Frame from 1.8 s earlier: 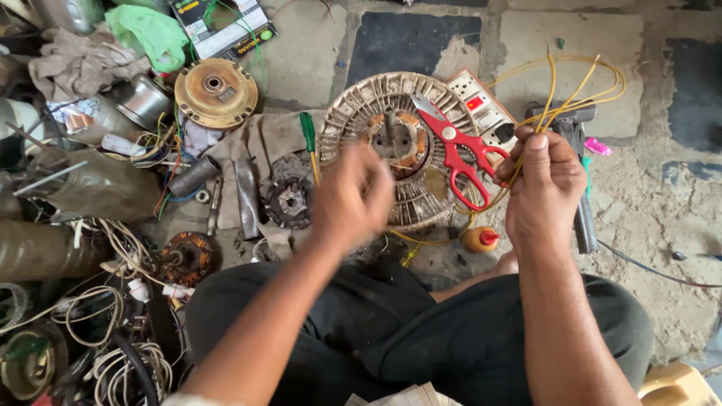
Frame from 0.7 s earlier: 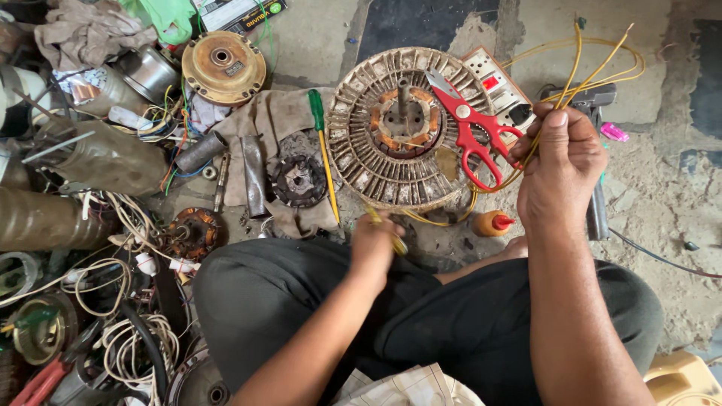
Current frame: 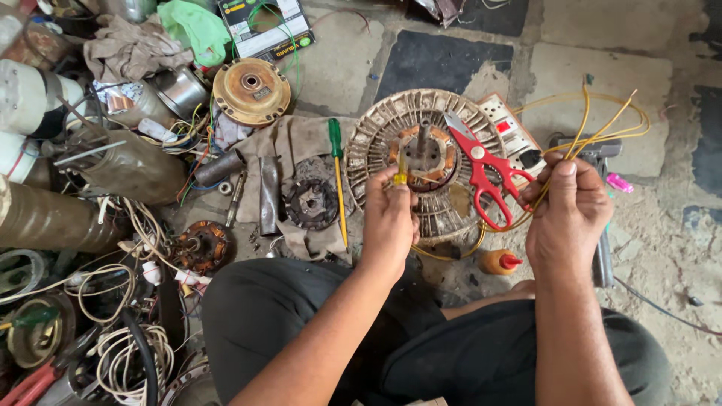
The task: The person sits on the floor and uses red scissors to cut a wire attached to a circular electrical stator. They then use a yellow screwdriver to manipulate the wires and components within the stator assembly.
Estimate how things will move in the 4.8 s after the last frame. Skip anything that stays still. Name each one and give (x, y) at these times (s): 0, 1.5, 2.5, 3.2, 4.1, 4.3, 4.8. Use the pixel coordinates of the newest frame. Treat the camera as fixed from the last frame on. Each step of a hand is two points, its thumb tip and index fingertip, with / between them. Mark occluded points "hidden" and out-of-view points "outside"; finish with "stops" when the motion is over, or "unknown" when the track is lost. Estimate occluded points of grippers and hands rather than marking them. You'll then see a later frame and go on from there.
small yellow tester screwdriver: (400, 173) (406, 183) (409, 167) hidden (406, 124) (418, 126) hidden
left hand: (404, 190)/(402, 173) (418, 193)/(403, 168) (407, 180)/(396, 148) (414, 181)/(408, 168) (380, 123)/(396, 116) (406, 107)/(417, 115) (417, 111)/(420, 120)

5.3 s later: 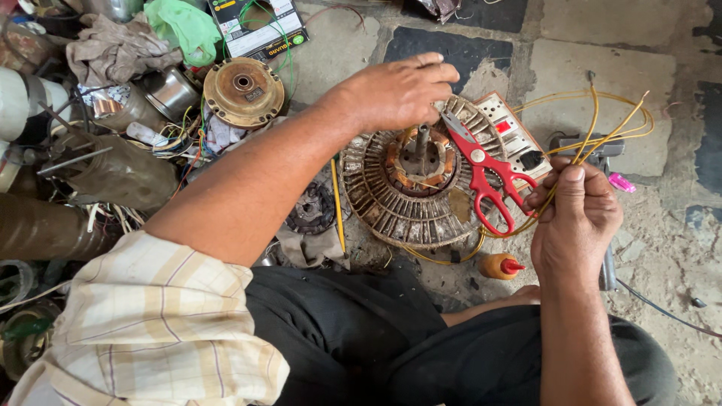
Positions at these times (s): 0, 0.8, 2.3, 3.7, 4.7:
small yellow tester screwdriver: hidden (392, 271) hidden (371, 286) (526, 151)
pair of yellow test wires: (576, 161) (556, 165) (401, 216) (332, 182) (342, 179)
left hand: (406, 115)/(418, 121) (383, 278)/(386, 267) (398, 226)/(401, 224) (335, 185)/(340, 190) (345, 183)/(350, 189)
right hand: (577, 169)/(562, 165) (554, 174)/(539, 171) (401, 234)/(404, 229) (383, 302)/(391, 287) (475, 149)/(484, 152)

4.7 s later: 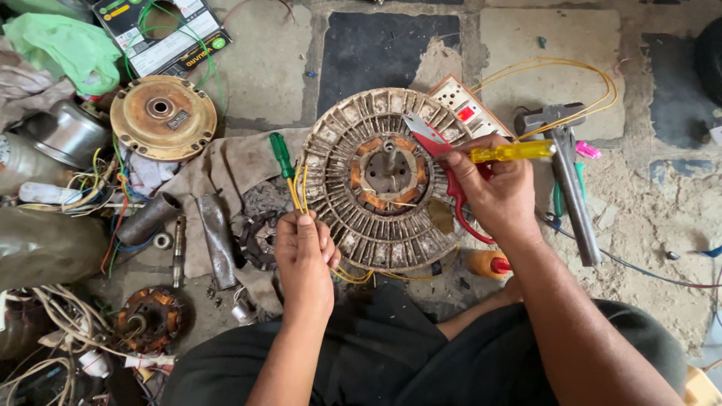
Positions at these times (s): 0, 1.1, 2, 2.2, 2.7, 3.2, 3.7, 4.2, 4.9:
small yellow tester screwdriver: (505, 152) (490, 155) (491, 157) (491, 155) (489, 155) (557, 136) (373, 275) (576, 146) (507, 177)
pair of yellow test wires: (302, 210) (304, 210) (305, 211) (305, 211) (305, 211) (293, 215) (336, 253) (343, 240) (372, 231)
left hand: (306, 215)/(314, 220) (307, 213)/(314, 220) (307, 215)/(315, 220) (308, 215)/(315, 220) (307, 215)/(315, 220) (297, 221)/(305, 224) (342, 267)/(348, 264) (344, 253)/(346, 245) (374, 241)/(373, 239)
right hand: (449, 156)/(458, 157) (435, 165)/(450, 164) (435, 166)/(447, 162) (435, 165)/(448, 162) (435, 165)/(446, 162) (489, 134)/(488, 125) (364, 296)/(369, 274) (544, 166)/(537, 149) (477, 194)/(466, 184)

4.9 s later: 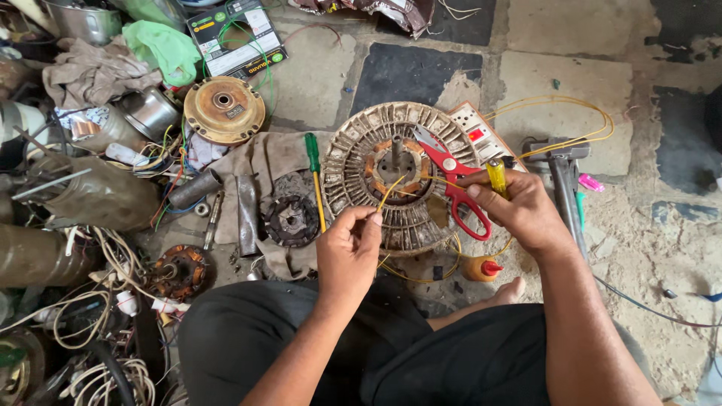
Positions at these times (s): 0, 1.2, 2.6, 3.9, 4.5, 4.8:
small yellow tester screwdriver: (498, 179) (494, 179) (477, 187) (484, 182) stops
pair of yellow test wires: (378, 211) (404, 237) (409, 238) (345, 203) (337, 198) (349, 205)
left hand: (378, 216)/(377, 216) (405, 245)/(402, 247) (409, 246)/(405, 248) (342, 209)/(341, 202) (336, 205)/(335, 200) (348, 211)/(346, 206)

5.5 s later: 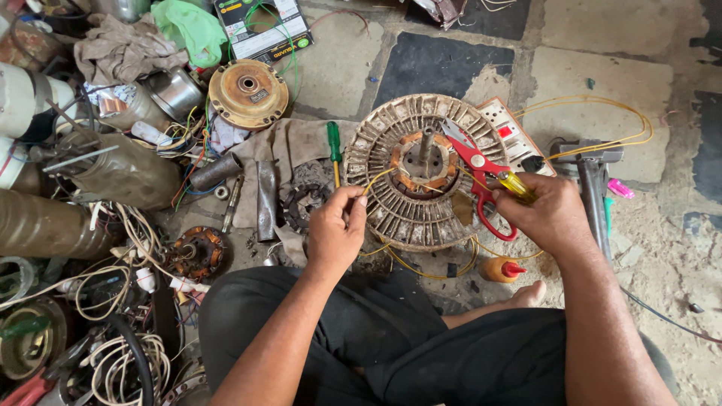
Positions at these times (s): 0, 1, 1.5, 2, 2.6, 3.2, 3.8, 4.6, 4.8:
pair of yellow test wires: (365, 191) (369, 189) (372, 193) (376, 203) (361, 194) (366, 190) stops

